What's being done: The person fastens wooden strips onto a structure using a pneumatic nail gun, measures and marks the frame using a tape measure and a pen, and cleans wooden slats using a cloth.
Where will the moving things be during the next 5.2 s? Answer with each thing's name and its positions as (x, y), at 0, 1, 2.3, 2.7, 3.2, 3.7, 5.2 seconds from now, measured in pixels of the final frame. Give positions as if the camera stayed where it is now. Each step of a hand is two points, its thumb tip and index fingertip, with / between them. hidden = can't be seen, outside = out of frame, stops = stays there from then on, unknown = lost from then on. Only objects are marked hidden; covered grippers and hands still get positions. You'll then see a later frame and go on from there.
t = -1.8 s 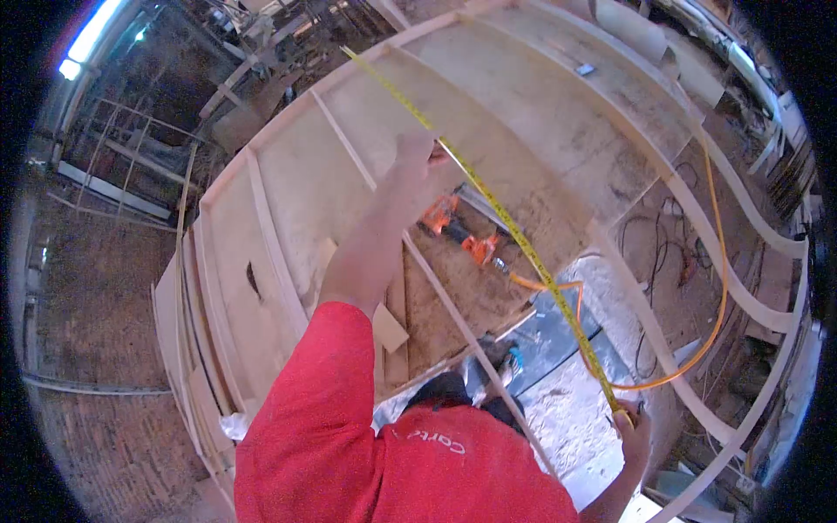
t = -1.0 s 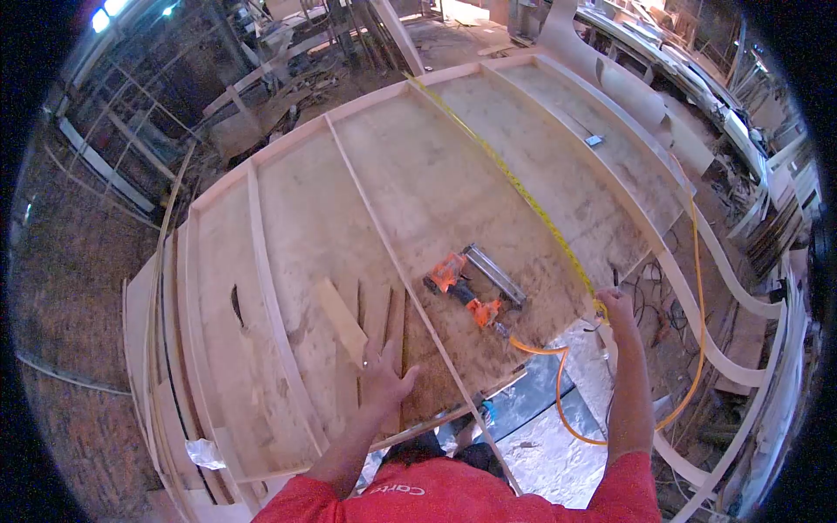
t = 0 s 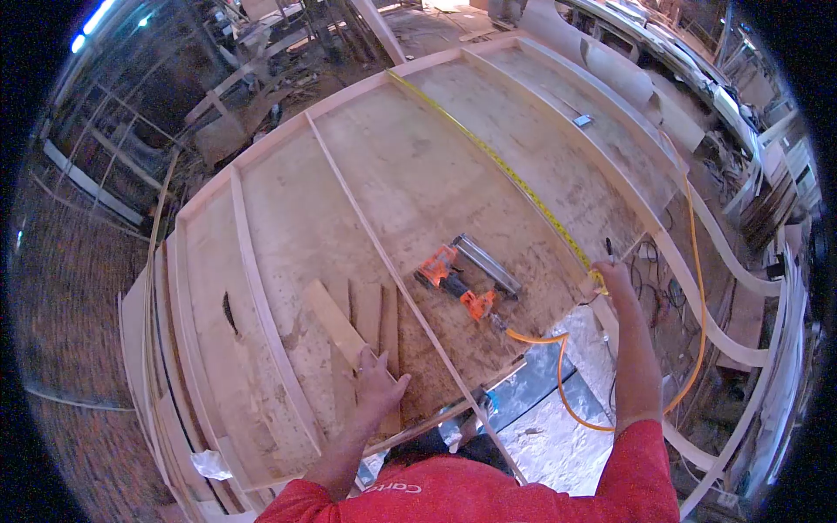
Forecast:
yellow tape measure: (596, 277) (648, 356) (648, 374) (644, 369) (644, 369) (644, 368) (646, 377)
black marker pen: (609, 248) (650, 341) (653, 333) (621, 331) (621, 328) (621, 328) (638, 386)
left hand: (408, 378)/(386, 354) (590, 343)/(593, 333) (632, 360)/(636, 355) (630, 362)/(634, 357) (629, 363)/(633, 358) (629, 364)/(633, 358) (626, 348)/(617, 333)
right hand: (596, 266)/(595, 268) (634, 359)/(639, 352) (634, 320)/(632, 318) (612, 316)/(614, 312) (612, 315)/(614, 311) (612, 314)/(614, 312) (630, 379)/(638, 366)

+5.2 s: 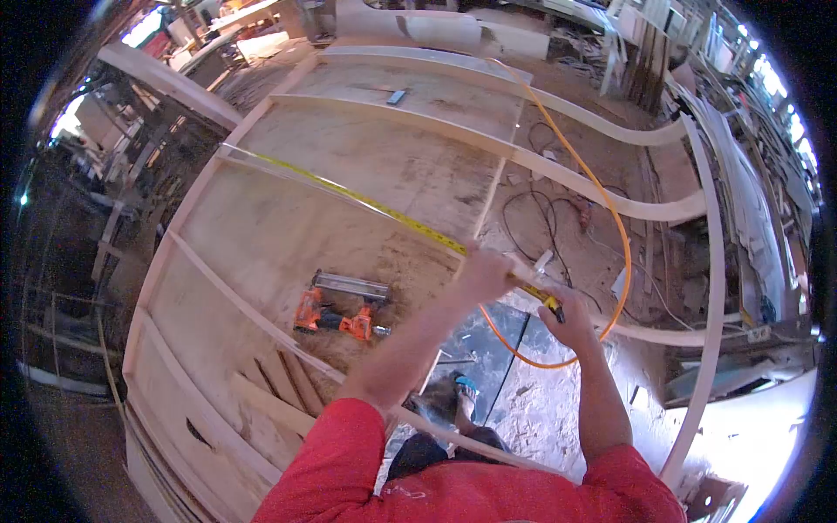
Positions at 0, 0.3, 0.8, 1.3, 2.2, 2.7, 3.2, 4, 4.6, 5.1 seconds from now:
yellow tape measure: (551, 303) (545, 317) (523, 352) (496, 362) (316, 444) (267, 443) stops
black marker pen: (558, 312) (554, 326) (537, 357) (513, 361) (347, 424) (278, 439) (324, 427) (365, 408) (339, 432) (322, 406)
light wooden strip: (277, 408) (277, 408) (277, 408) (277, 408) (277, 408) (263, 397) (298, 403) (318, 399) (278, 387) (251, 429)
left hand: (522, 284)/(506, 274) (466, 270)/(454, 254) (411, 309)/(393, 300) (418, 347)/(408, 339) (213, 491)/(204, 490) outside (225, 458)/(223, 454) (214, 435)/(195, 427) (258, 401)/(274, 397) (230, 439)/(232, 436)
right hand: (544, 311)/(547, 293) (534, 326)/(539, 306) (511, 363)/(515, 344) (483, 376)/(484, 358) (315, 469)/(295, 448) (265, 444)/(244, 421) (308, 454)/(303, 422) (342, 445)/(331, 423) (314, 457)/(313, 425) (332, 415)/(309, 393)

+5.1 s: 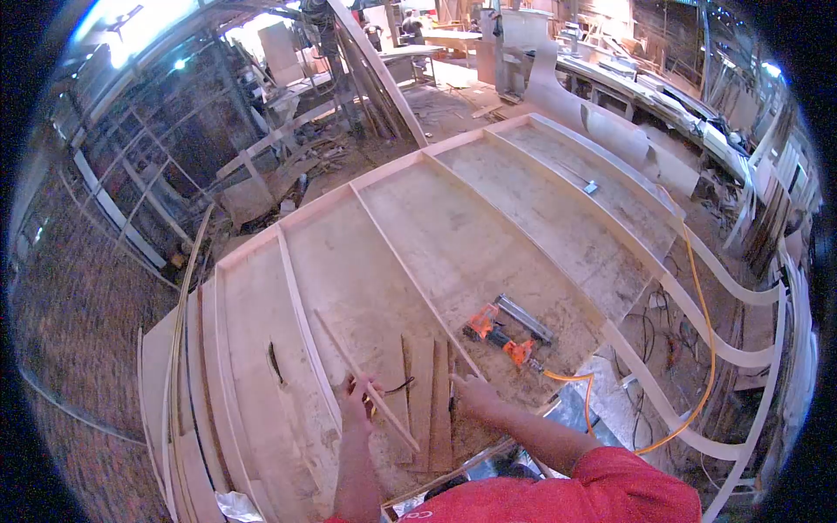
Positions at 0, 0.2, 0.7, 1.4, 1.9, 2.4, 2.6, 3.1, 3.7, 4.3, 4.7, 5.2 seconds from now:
light wooden strip: (366, 382) (364, 399) (373, 391) (467, 351) (566, 342) (567, 362) (564, 368) (567, 371) (563, 371) (567, 368) stops
orange pneumatic nail gun: (504, 333) (504, 333) (507, 329) (621, 339) (681, 382) (668, 380) (671, 367) (664, 354) (660, 357) (660, 355) (688, 342) (713, 325)
left hand: (364, 377)/(363, 376) (356, 387)/(359, 386) (378, 386)/(370, 379) (473, 306)/(472, 305) (584, 346)/(578, 345) (583, 364)/(573, 363) (578, 369)/(567, 367) (578, 372)/(569, 368) (580, 372)/(568, 370) (570, 378)/(563, 373) (571, 375)/(566, 370) (571, 373)/(571, 364)
right hand: (465, 401)/(454, 376) (481, 383)/(475, 365) (508, 351)/(512, 334) (616, 371)/(623, 341) (668, 406)/(682, 387) (658, 401)/(659, 389) (662, 390)/(658, 382) (644, 382)/(649, 374) (650, 377)/(651, 376) (649, 378)/(649, 377) (684, 354)/(689, 338) (711, 327)/(714, 327)

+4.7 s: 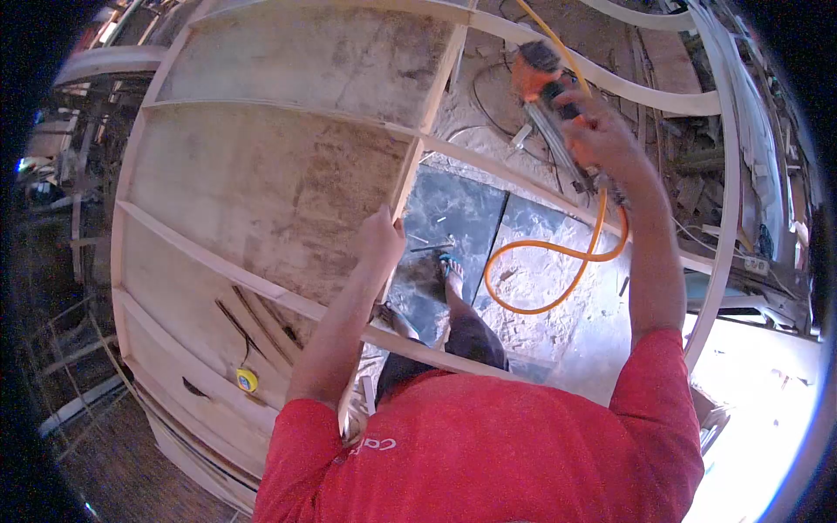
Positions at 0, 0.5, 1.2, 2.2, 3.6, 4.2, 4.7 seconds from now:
orange pneumatic nail gun: (558, 111) (609, 74) (528, 77) (489, 99) (483, 106) stops
right hand: (564, 130)/(562, 98) (600, 73)/(608, 71) (508, 74)/(514, 73) (466, 95)/(482, 101) (461, 102)/(479, 110) stops

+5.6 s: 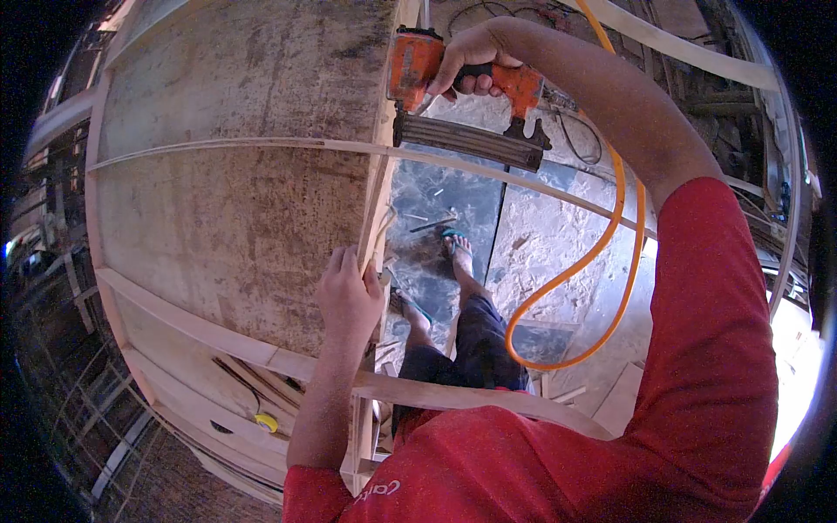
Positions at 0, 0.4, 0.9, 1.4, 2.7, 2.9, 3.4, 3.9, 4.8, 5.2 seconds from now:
light wooden strip: (373, 231) (373, 230) (373, 230) (373, 230) (356, 290) (346, 324) (359, 333) (361, 343) stops
orange pneumatic nail gun: (464, 94) (465, 89) (465, 91) (464, 88) (566, 100) (627, 222) (487, 500) (425, 473) (411, 460) (399, 460)
left hand: (369, 266)/(360, 255) (371, 265)/(360, 254) (373, 263)/(360, 255) (371, 264)/(359, 256) (355, 293)/(327, 275) (348, 346)/(324, 332) (364, 357)/(350, 337) (369, 366)/(356, 351) (369, 373)/(352, 364) (371, 368)/(351, 360)
right hand: (431, 96)/(455, 99) (428, 89)/(456, 94) (432, 93)/(459, 95) (427, 88)/(455, 93) (485, 69)/(493, 88) (629, 188)/(619, 185) (473, 512)/(497, 474) (426, 488)/(425, 446) (432, 478)/(394, 433) (419, 483)/(390, 448)

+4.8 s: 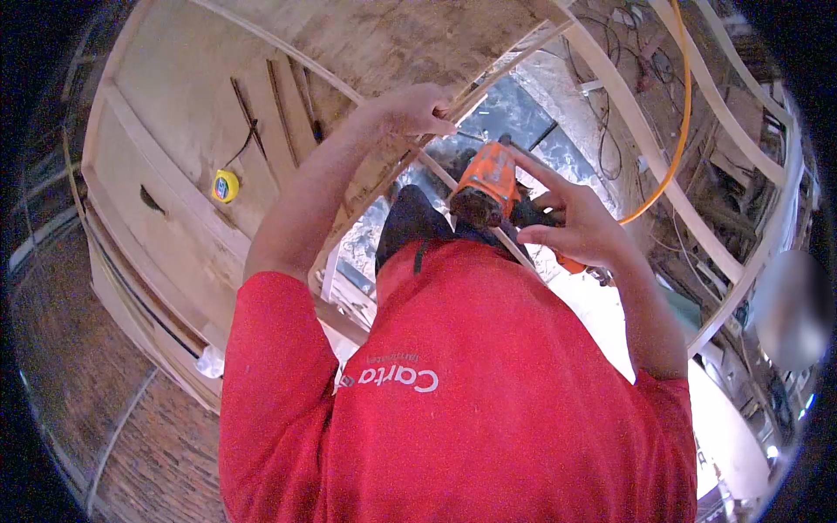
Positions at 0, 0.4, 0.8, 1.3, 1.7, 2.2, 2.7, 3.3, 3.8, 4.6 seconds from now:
light wooden strip: (466, 101) (460, 107) (459, 110) stops
orange pneumatic nail gun: (513, 203) (456, 230) (427, 251) (425, 250) (425, 245) (423, 240) (422, 232) (422, 228) (427, 230) (427, 246)
right hand: (523, 240)/(517, 157) (458, 277)/(455, 207) (424, 293)/(423, 235) (421, 289)/(422, 233) (420, 284)/(425, 229) (420, 281)/(422, 225) (416, 269)/(420, 220) (417, 268)/(424, 221) (424, 270)/(431, 220) (422, 277)/(426, 240)

